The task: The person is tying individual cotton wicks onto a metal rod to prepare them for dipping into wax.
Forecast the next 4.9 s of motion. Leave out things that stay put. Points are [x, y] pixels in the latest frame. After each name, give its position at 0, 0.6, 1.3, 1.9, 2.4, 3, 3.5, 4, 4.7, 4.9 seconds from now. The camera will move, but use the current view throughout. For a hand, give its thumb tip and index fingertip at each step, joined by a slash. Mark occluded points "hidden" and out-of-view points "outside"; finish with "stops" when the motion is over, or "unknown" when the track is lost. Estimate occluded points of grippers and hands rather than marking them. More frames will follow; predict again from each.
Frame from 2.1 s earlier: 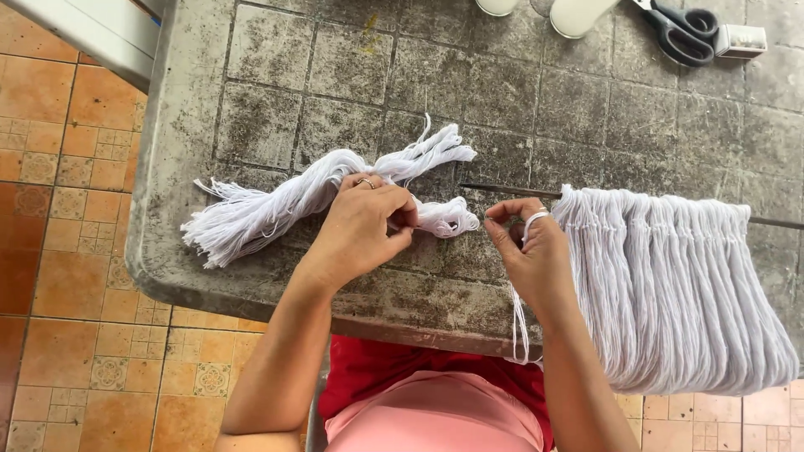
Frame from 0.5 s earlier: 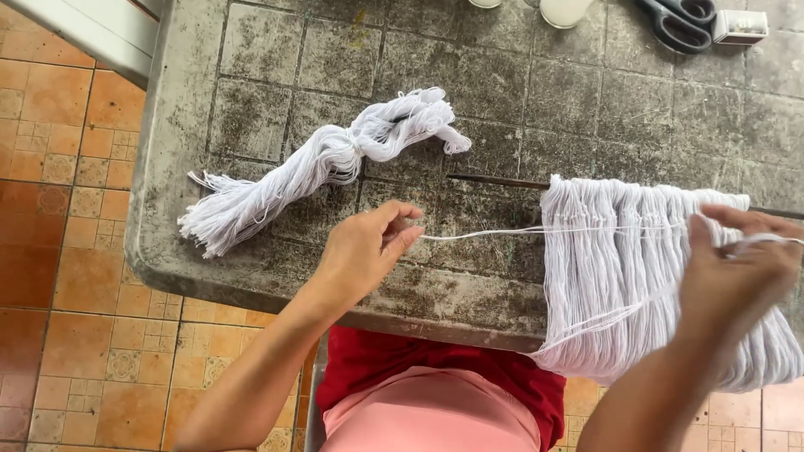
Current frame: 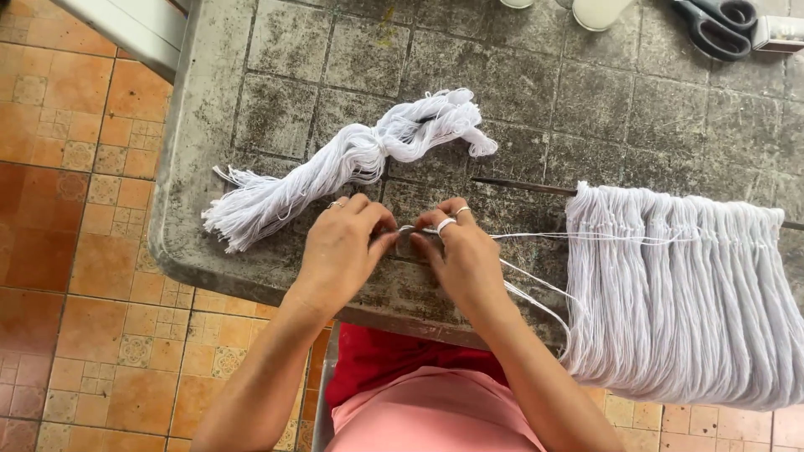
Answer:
small bunch of looped white wicks: [518, 289] [514, 289] [521, 241] [520, 242] [581, 309] [563, 274] [602, 267] [537, 294] [530, 292] [530, 292]
white cotton wick strand: [521, 236] [518, 232] [568, 237] [566, 237] [497, 219] [478, 251] [491, 264] [531, 240] [530, 234] [525, 236]
left hand: [396, 235]/[387, 229] [385, 234]/[370, 224] [462, 228]/[456, 217] [469, 228]/[471, 184] [424, 214]/[416, 213] [491, 275]/[495, 279] [523, 254]/[535, 246] [527, 240]/[523, 241] [523, 252]/[541, 250] [521, 246]/[514, 237]
right hand: [413, 235]/[421, 229] [411, 231]/[421, 229] [456, 241]/[459, 238] [460, 241]/[465, 235] [579, 226]/[597, 247] [490, 278]/[483, 264] [521, 264]/[528, 251] [530, 257]/[536, 248] [543, 245]/[534, 244] [540, 242]/[534, 240]

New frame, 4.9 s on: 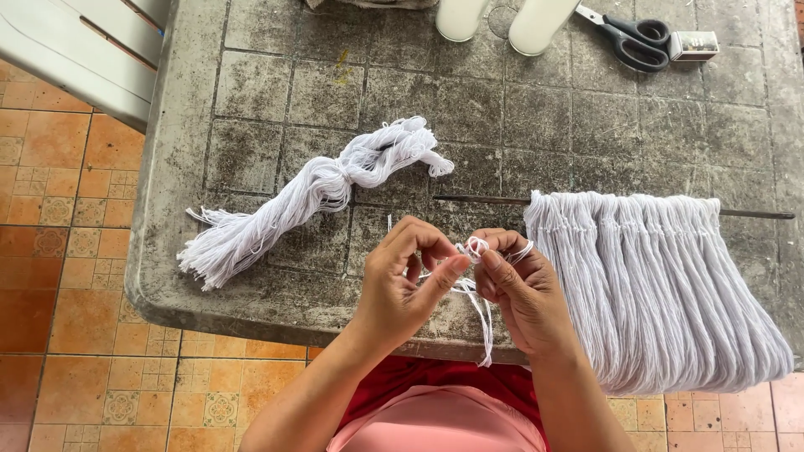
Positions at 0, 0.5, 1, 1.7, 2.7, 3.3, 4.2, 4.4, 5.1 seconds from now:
large twisted bundle of white cotton wicks: [313, 187] [313, 187] [313, 187] [313, 187] [313, 187] [313, 187] [309, 192] [315, 199] [309, 205]
small bunch of looped white wicks: [485, 301] [484, 304] [488, 298] [488, 306] [498, 310] [500, 283] [511, 297] [513, 301] [539, 269]
white cotton wick strand: [471, 249] [460, 258] [457, 261] [458, 258] [469, 267] [405, 253] hidden hidden hidden
left hand: [464, 258]/[458, 251] [447, 248]/[444, 250] [467, 259]/[464, 264] [454, 243]/[454, 245] [462, 263]/[454, 257] [524, 301]/[504, 271] [407, 172]/[399, 125] [402, 226]/[409, 164] [410, 213]/[409, 197]
right hand: [488, 253]/[483, 252] [481, 267]/[472, 262] [504, 261]/[466, 239] [481, 269]/[475, 266] [484, 290]/[485, 299] [567, 241]/[524, 231] unknown

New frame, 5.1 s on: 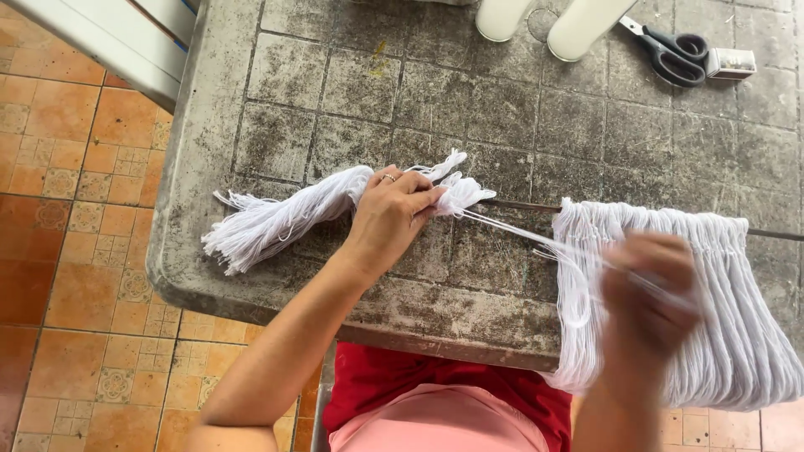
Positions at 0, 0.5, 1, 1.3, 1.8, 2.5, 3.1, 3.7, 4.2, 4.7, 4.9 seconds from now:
large twisted bundle of white cotton wicks: [337, 193] [328, 176] stops
small bunch of looped white wicks: [578, 274] [517, 323] [557, 296] [570, 272] [573, 268] [579, 274] [588, 272] [610, 261] [525, 246] [610, 270] [591, 267]
white cotton wick strand: [528, 234] [517, 279] [490, 259] [521, 255] [524, 252] [535, 255] [579, 250] [544, 239] [483, 247] [483, 269] [479, 257]
left hand: [442, 209]/[442, 192] [547, 286]/[578, 240] [385, 229]/[386, 223] [417, 253]/[410, 243] [391, 221]/[379, 222] [428, 254]/[407, 256] [493, 259]/[491, 258] [469, 269]/[477, 273] [476, 243]/[478, 249] [516, 274]/[510, 270] [530, 257]/[538, 251]
right hand: [613, 269]/[625, 260] [563, 267]/[586, 260] [572, 253]/[592, 281] [435, 261]/[445, 249] [446, 257]/[454, 259] [437, 261]/[439, 241] [471, 267]/[473, 263] [659, 188]/[671, 206] [475, 256]/[471, 246] [521, 282]/[528, 269] [527, 266]/[531, 255]

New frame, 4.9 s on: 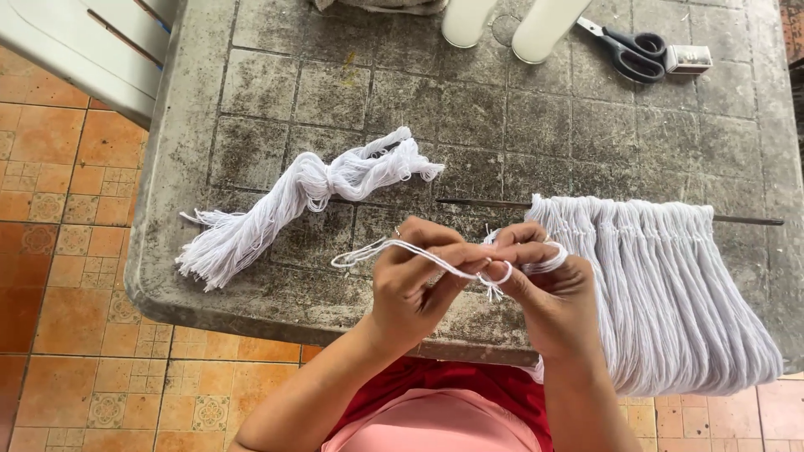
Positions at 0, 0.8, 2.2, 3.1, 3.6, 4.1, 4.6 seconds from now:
small bunch of looped white wicks: [543, 264] [519, 257] [519, 259] [504, 254] [511, 255] [515, 264] [511, 292]
white cotton wick strand: [433, 259] [484, 251] [483, 249] [474, 255] [456, 256] [381, 278] hidden
left hand: [479, 256]/[484, 250] [486, 251]/[485, 250] [479, 246]/[475, 251] [485, 248]/[478, 256] [492, 264]/[466, 224] [477, 278]/[479, 299] [401, 202]/[404, 159]
right hand: [482, 265]/[487, 255] [491, 255]/[489, 254] [474, 260]/[481, 254] [485, 261]/[482, 240] [556, 233]/[523, 213] [608, 223]/[588, 196] [544, 256]/[532, 240]

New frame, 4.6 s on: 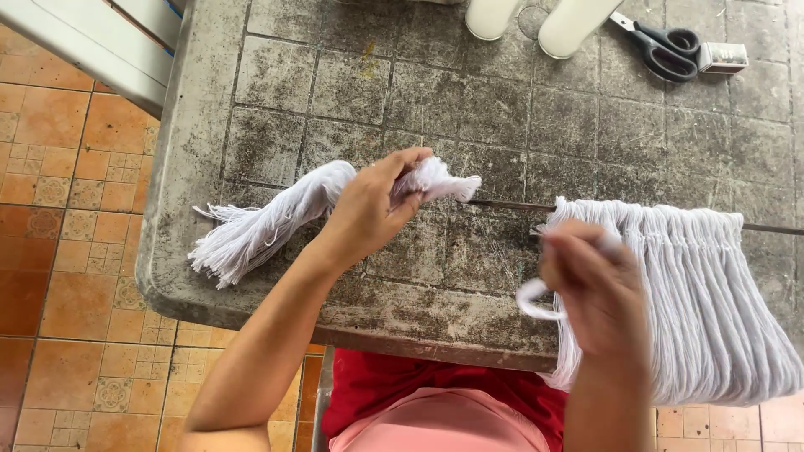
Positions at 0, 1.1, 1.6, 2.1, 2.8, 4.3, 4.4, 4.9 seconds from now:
large twisted bundle of white cotton wicks: [320, 192] [307, 203] [323, 195] stops
small bunch of looped white wicks: [534, 299] [596, 346] [556, 300] [551, 311] [580, 285] [583, 288] stops
white cotton wick strand: hidden [475, 267] [543, 261] [519, 257] [532, 267] [552, 260] [552, 260] [555, 266]
left hand: [419, 200]/[424, 155] [398, 189]/[406, 169] [493, 269]/[522, 240] [387, 250]/[386, 242] [432, 231]/[421, 225] [485, 266]/[479, 264] [473, 260]/[470, 257] [484, 276]/[462, 256]
right hand: [571, 263]/[560, 246] [552, 314]/[560, 317] [595, 252]/[617, 240] [549, 244]/[563, 263] [450, 287]/[461, 286] [500, 260]/[487, 249] [505, 257]/[492, 247] [486, 275]/[474, 257]

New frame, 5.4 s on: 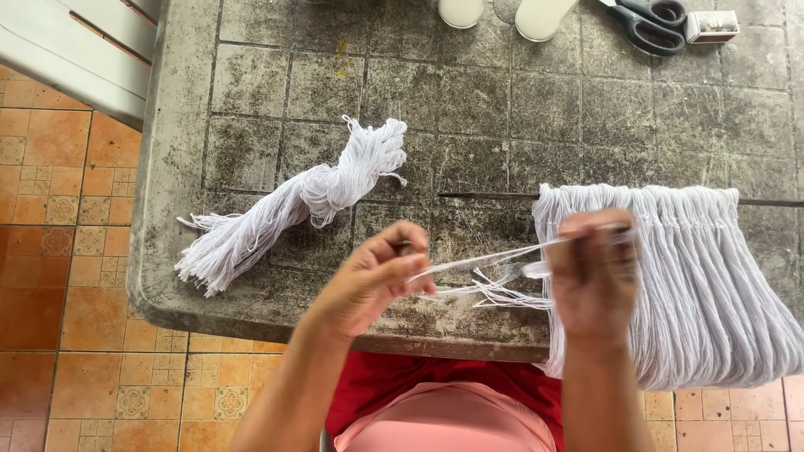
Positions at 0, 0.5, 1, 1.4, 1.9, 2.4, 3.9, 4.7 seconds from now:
small bunch of looped white wicks: [528, 279] [580, 269] [584, 259] [537, 301] [491, 275] [491, 285] [486, 284] [479, 282]
white cotton wick strand: [490, 259] [529, 227] [476, 212] [423, 251] [431, 241] [443, 259] [487, 243] [469, 251]
left hand: [424, 266]/[424, 252] [361, 246]/[366, 221] [306, 216]/[315, 206] [332, 195]/[326, 185] [430, 264]/[428, 259] [442, 302]/[448, 300] [478, 244]/[483, 242] [453, 237]/[453, 245]
right hand: [594, 236]/[588, 231] [795, 222]/[795, 212] [688, 215]/[692, 219] [526, 261]/[524, 236] [440, 236]/[442, 233] [454, 243]/[452, 236] [499, 248]/[489, 251] [493, 243]/[479, 252]

